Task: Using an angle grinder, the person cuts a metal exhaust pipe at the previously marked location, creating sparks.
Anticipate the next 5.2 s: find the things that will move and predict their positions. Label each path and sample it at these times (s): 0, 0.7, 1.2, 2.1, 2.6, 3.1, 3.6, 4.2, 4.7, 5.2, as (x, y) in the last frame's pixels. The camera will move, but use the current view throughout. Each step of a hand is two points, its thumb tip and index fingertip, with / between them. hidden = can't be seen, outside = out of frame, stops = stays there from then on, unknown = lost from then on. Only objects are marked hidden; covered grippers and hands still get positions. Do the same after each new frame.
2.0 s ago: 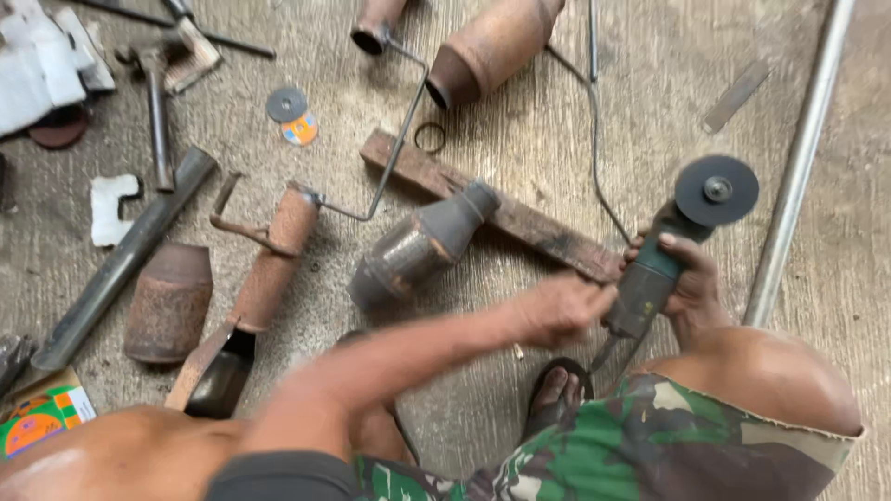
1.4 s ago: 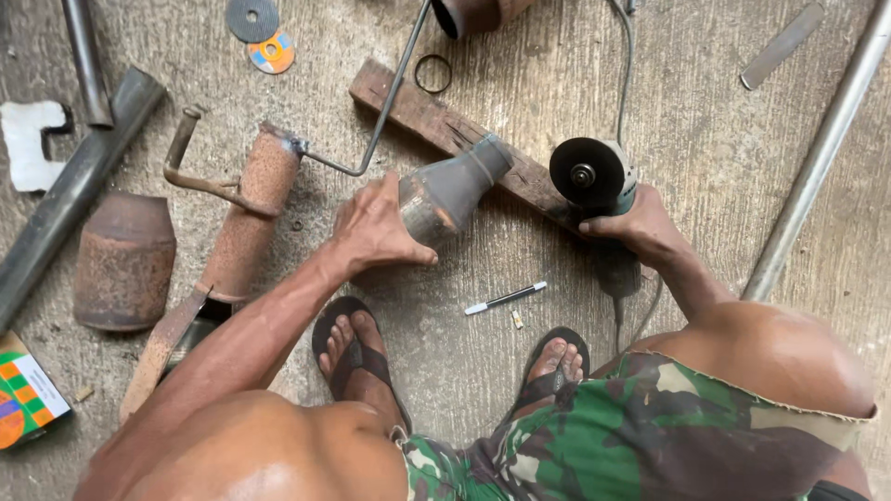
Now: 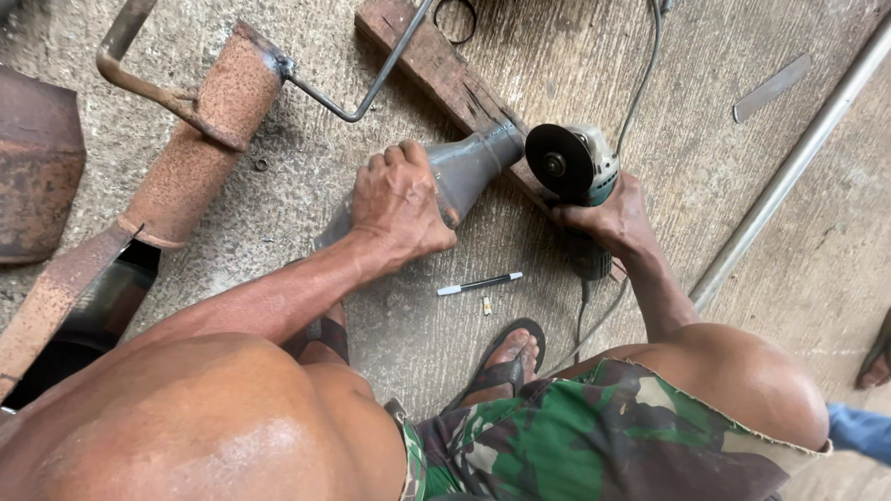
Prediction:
green angle grinder: (585, 195) (582, 193) (581, 189) (583, 185) (580, 180) (582, 183) (591, 189) (582, 187) (581, 181) (579, 174)
left hand: (454, 227)/(407, 165) (448, 233)/(406, 158) (434, 229)/(406, 159) (455, 223)/(405, 156) (453, 223)/(404, 156) (440, 225)/(402, 160) (465, 243)/(407, 172) (456, 242)/(410, 173) stops
right hand: (546, 224)/(570, 189) (548, 217)/(572, 184) (550, 211)/(573, 179) (547, 203)/(567, 181) (548, 205)/(571, 178) (542, 206)/(566, 173) (554, 210)/(583, 173) (551, 213)/(576, 177) (552, 207)/(570, 180) (547, 204)/(571, 177)

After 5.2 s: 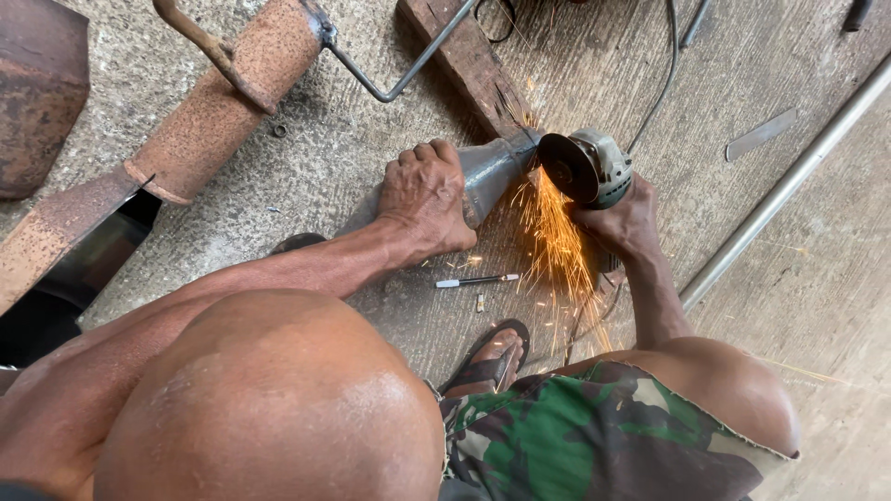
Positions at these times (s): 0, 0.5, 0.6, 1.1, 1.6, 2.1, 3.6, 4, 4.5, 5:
green angle grinder: (597, 193) (595, 195) (596, 194) (595, 192) (612, 203) (602, 207) (597, 194) (595, 193) (592, 195) (618, 218)
right hand: (563, 218)/(588, 194) (569, 218)/(590, 192) (567, 220)/(591, 192) (568, 220)/(592, 194) (574, 223)/(603, 196) (563, 226)/(591, 199) (565, 217)/(587, 194) (565, 219)/(589, 195) (570, 221)/(592, 199) (579, 229)/(609, 199)

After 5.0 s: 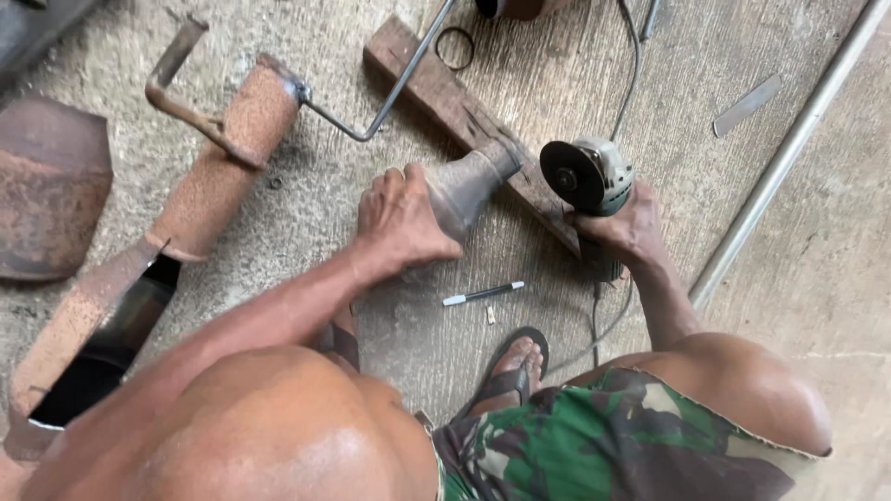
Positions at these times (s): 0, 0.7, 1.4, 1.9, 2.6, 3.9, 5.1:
green angle grinder: (599, 203) (573, 191) (573, 185) (573, 184) (573, 186) (580, 194) (574, 185)
left hand: (460, 254)/(412, 185) (436, 240)/(409, 169) (434, 236)/(410, 167) (433, 234)/(409, 165) (441, 243)/(411, 167) (470, 254)/(417, 193) (469, 253)/(418, 190)
right hand: (562, 220)/(588, 187) (543, 215)/(566, 186) (545, 211)/(568, 183) (549, 211)/(574, 186) (544, 212)/(571, 187) (547, 220)/(567, 187) (550, 217)/(572, 185)

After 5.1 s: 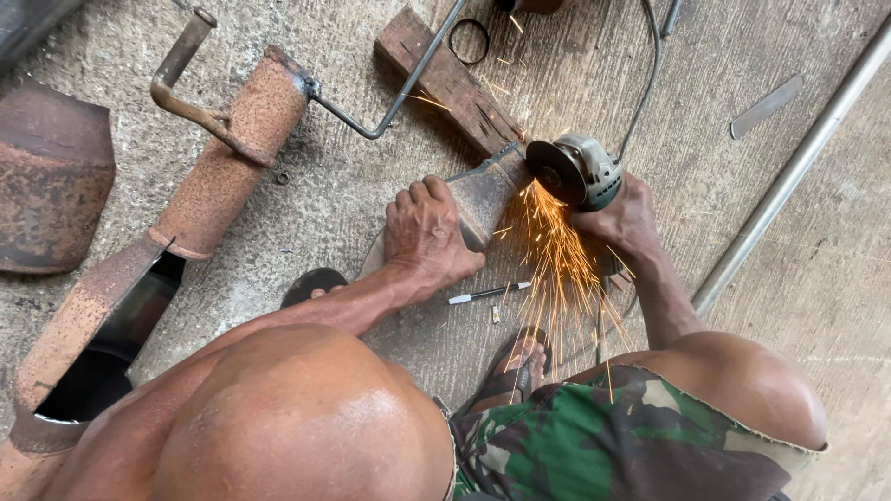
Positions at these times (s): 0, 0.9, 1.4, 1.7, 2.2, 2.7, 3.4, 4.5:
grey tapered exhaust canister: (448, 214) (450, 214) (434, 201) (444, 207) (443, 209) stops
left hand: (480, 262)/(430, 196) (482, 263)/(432, 196) (450, 239)/(422, 168) (452, 243)/(430, 179) (458, 238)/(435, 178) (453, 240)/(434, 177) (459, 239)/(434, 176) (450, 242)/(433, 178)

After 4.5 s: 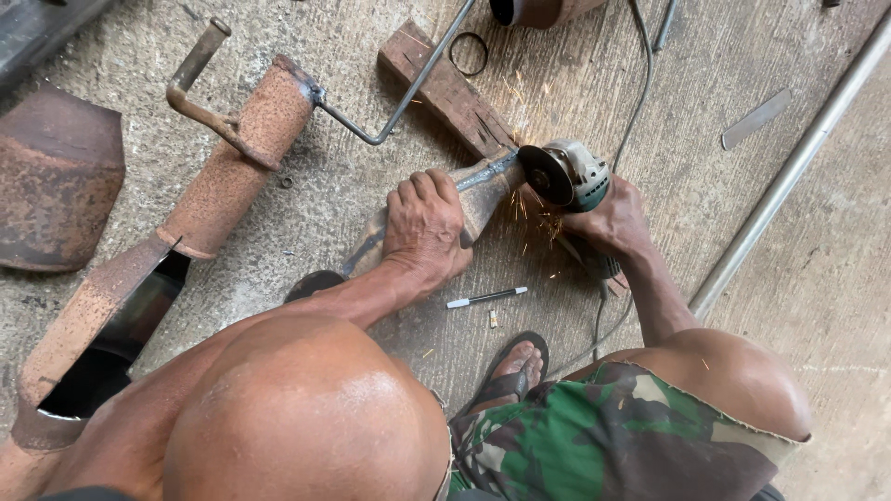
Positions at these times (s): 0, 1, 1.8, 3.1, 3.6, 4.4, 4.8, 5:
green angle grinder: (581, 202) (596, 206) (587, 206) (582, 202) (580, 202) (590, 218) (582, 214) (582, 212)
left hand: (449, 243)/(434, 181) (433, 227)/(433, 175) (447, 240)/(442, 172) (436, 233)/(438, 167) (435, 233)/(437, 166) (459, 246)/(423, 178) (465, 248)/(425, 177) (467, 248)/(425, 176)

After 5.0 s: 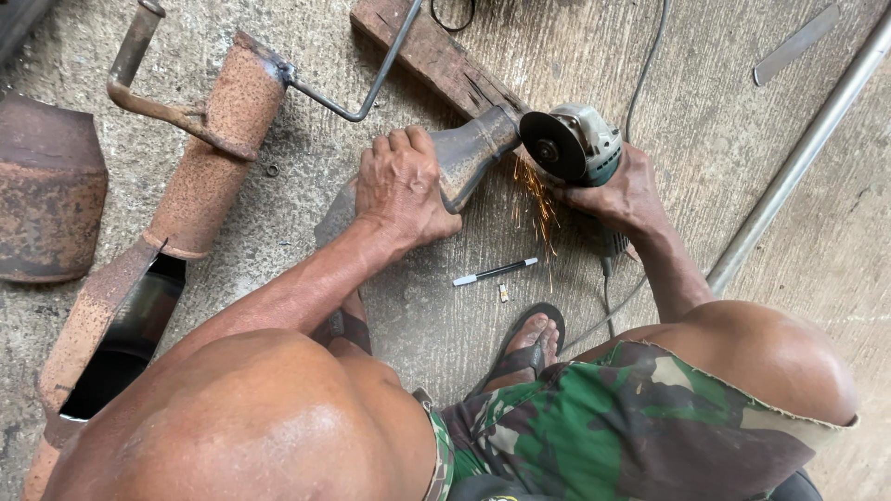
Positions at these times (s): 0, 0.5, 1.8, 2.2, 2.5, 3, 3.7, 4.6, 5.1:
green angle grinder: (588, 173) (586, 167) (582, 162) (580, 161) (580, 162) (592, 170) (578, 165) (579, 156) (576, 157)
grey tapered exhaust canister: (419, 175) (416, 174) (411, 175) (410, 173) (411, 176) (408, 177) (405, 182) stops
left hand: (465, 222)/(412, 148) (465, 219)/(412, 145) (459, 218)/(410, 145) (463, 218)/(410, 145) (461, 220)/(410, 147) (440, 213)/(403, 139) (425, 191)/(405, 136) (422, 193)/(402, 132) (419, 184)/(401, 131)
right hand: (545, 198)/(574, 160) (558, 197)/(574, 156) (552, 192)/(573, 158) (548, 197)/(580, 148) (549, 191)/(577, 153) (552, 199)/(578, 163) (537, 193)/(565, 152) (550, 187)/(570, 150) (542, 184)/(562, 145)

